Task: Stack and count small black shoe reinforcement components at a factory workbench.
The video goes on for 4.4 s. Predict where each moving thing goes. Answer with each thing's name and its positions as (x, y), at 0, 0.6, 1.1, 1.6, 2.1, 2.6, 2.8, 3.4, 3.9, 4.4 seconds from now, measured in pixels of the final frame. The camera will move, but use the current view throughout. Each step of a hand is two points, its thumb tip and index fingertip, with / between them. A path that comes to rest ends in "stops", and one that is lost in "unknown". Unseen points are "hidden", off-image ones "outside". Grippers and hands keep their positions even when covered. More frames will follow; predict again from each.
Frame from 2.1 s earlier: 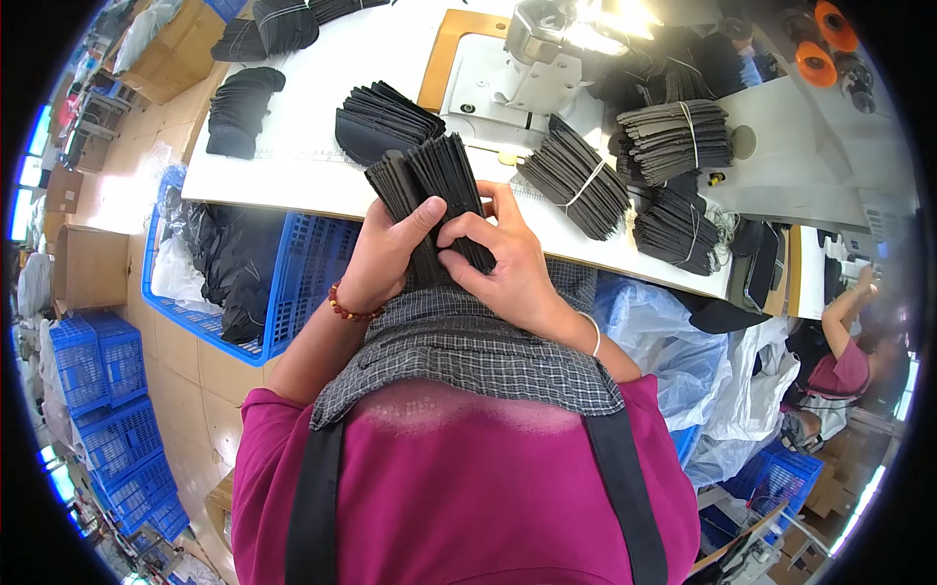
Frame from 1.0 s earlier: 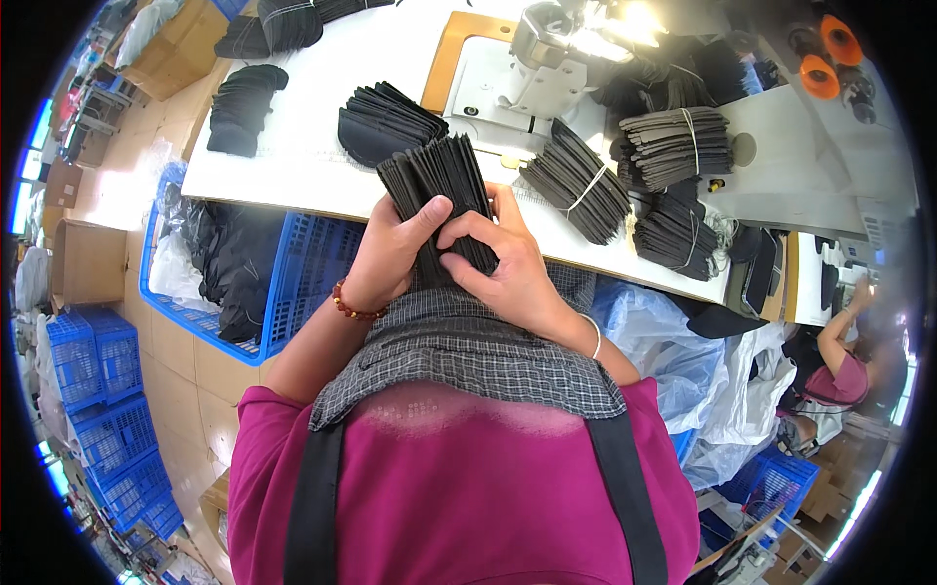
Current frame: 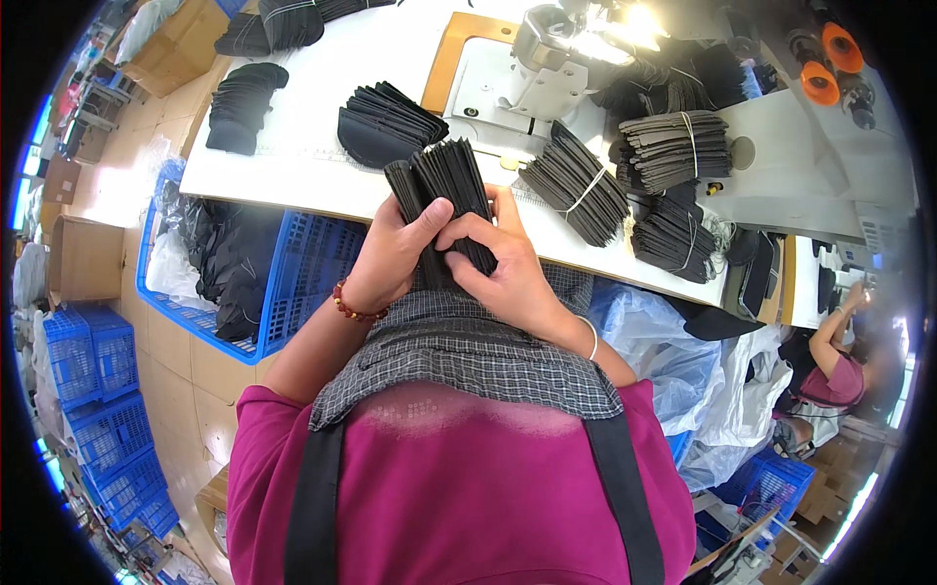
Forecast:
stack of black reinforcement pieces: (441, 199) (442, 199) (441, 200) (441, 199) (442, 198) (443, 199) (444, 199) (442, 200) (437, 198) (404, 208)
left hand: (445, 201)/(454, 186) (446, 200)/(453, 187) (444, 199)/(453, 187) (439, 194)/(452, 185) (443, 195)/(452, 184) (437, 189)/(452, 182) (435, 188)/(451, 184) (436, 189)/(459, 186) (435, 196)/(440, 174) (441, 225)/(427, 185)
right hand: (449, 262)/(447, 243) (441, 268)/(445, 245) (447, 265)/(444, 244) (434, 269)/(445, 244) (437, 264)/(441, 242) (435, 264)/(443, 245) (435, 264)/(443, 245) (437, 266)/(439, 241) (433, 257)/(447, 182) (416, 269)/(430, 171)

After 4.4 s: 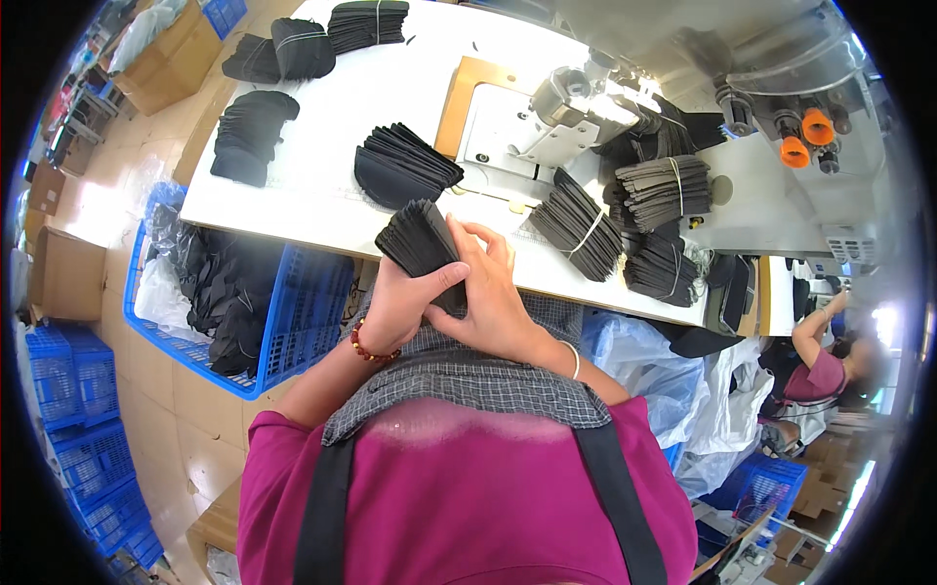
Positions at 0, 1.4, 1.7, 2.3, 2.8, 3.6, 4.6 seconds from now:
left hand: (462, 265)/(447, 227) (438, 258)/(436, 234) (436, 259)/(435, 234) (437, 254)/(435, 233) (441, 256)/(439, 233) (448, 253)/(447, 231) (452, 250)/(449, 228)
right hand: (433, 306)/(452, 214) (459, 272)/(459, 240) (462, 271)/(460, 239) (462, 274)/(460, 242) (458, 281)/(459, 245) (458, 283)/(462, 259) (456, 286)/(467, 254)

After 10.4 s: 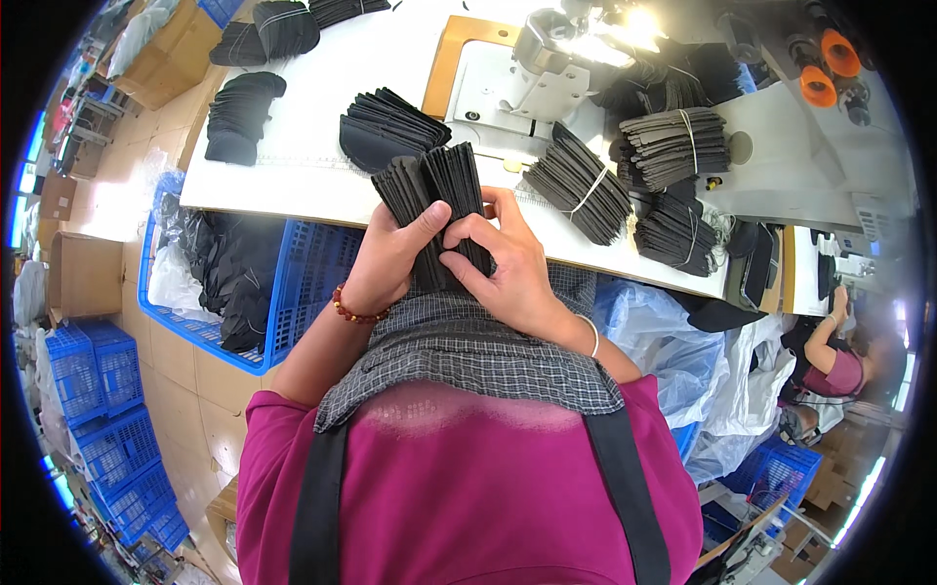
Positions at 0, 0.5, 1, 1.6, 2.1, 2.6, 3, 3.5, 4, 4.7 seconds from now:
left hand: (441, 205)/(449, 188) (444, 207)/(452, 189) (442, 200)/(450, 187) (438, 196)/(450, 186) (436, 193)/(450, 186) (438, 192)/(454, 187) (438, 190)/(454, 187) (435, 189)/(455, 187) (436, 183)/(457, 183) (450, 188)/(461, 182)
right hand: (454, 256)/(453, 241) (448, 259)/(455, 243) (446, 257)/(454, 240) (452, 262)/(453, 245) (449, 266)/(451, 247) stops

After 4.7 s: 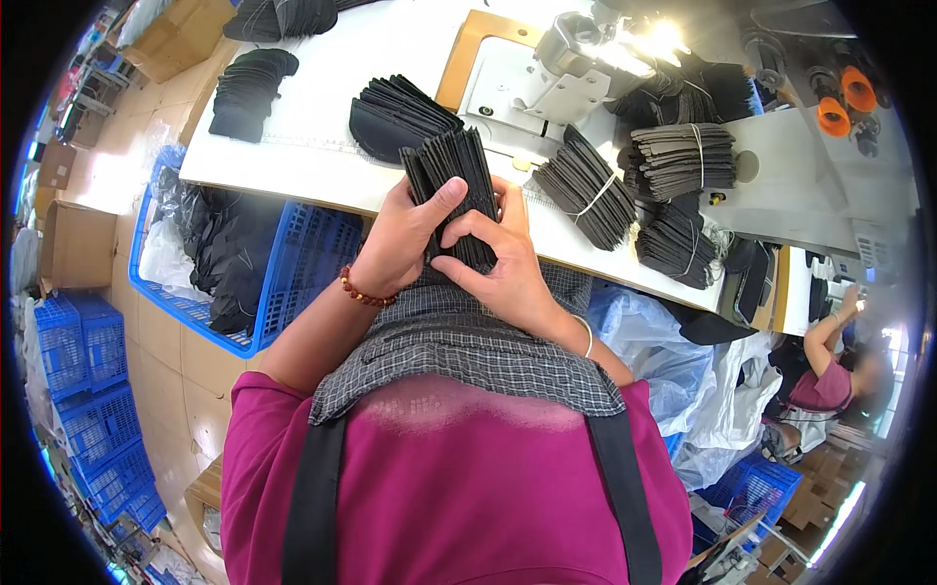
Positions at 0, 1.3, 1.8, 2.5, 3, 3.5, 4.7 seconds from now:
stack of black reinforcement pieces: (454, 193) (363, 183) (315, 172) (338, 126) (415, 110) (403, 108) (403, 108)
stack of black reinforcement pieces: (404, 117) (404, 117) (404, 117) (418, 68) (497, 134) (456, 161) (441, 206)
left hand: (459, 182)/(469, 176) (364, 171)/(397, 164) (312, 192)/(315, 119) (323, 155)/(339, 106) (386, 156)/(425, 62) (471, 199)/(449, 137) (446, 201)/(452, 189)
right hand: (447, 259)/(450, 245) (391, 236)/(384, 206) (336, 188)/(316, 144) (428, 106)/(451, 76) (481, 154)/(485, 131) (449, 198)/(479, 138) (485, 226)/(471, 186)

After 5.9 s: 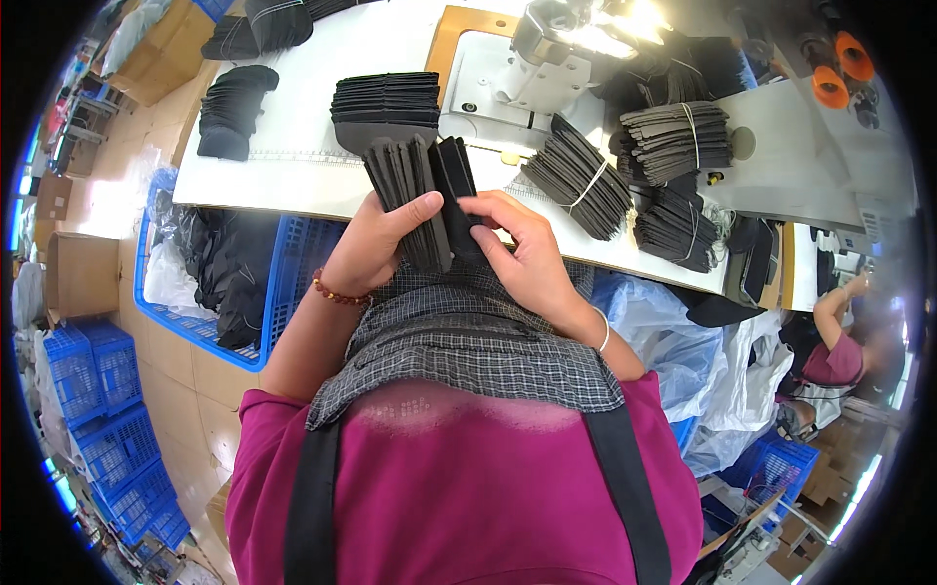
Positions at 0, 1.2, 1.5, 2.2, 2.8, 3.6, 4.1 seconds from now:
left hand: (432, 195)/(440, 181) (443, 198)/(450, 184) (442, 197)/(452, 188) (449, 200)/(458, 186) (446, 199)/(455, 184) (461, 203)/(462, 193) (456, 198)/(464, 189)
right hand: (468, 237)/(458, 209) (452, 247)/(460, 223) (456, 246)/(461, 219) (453, 250)/(470, 225) (459, 247)/(468, 227) (453, 254)/(464, 223) (455, 248)/(457, 229)

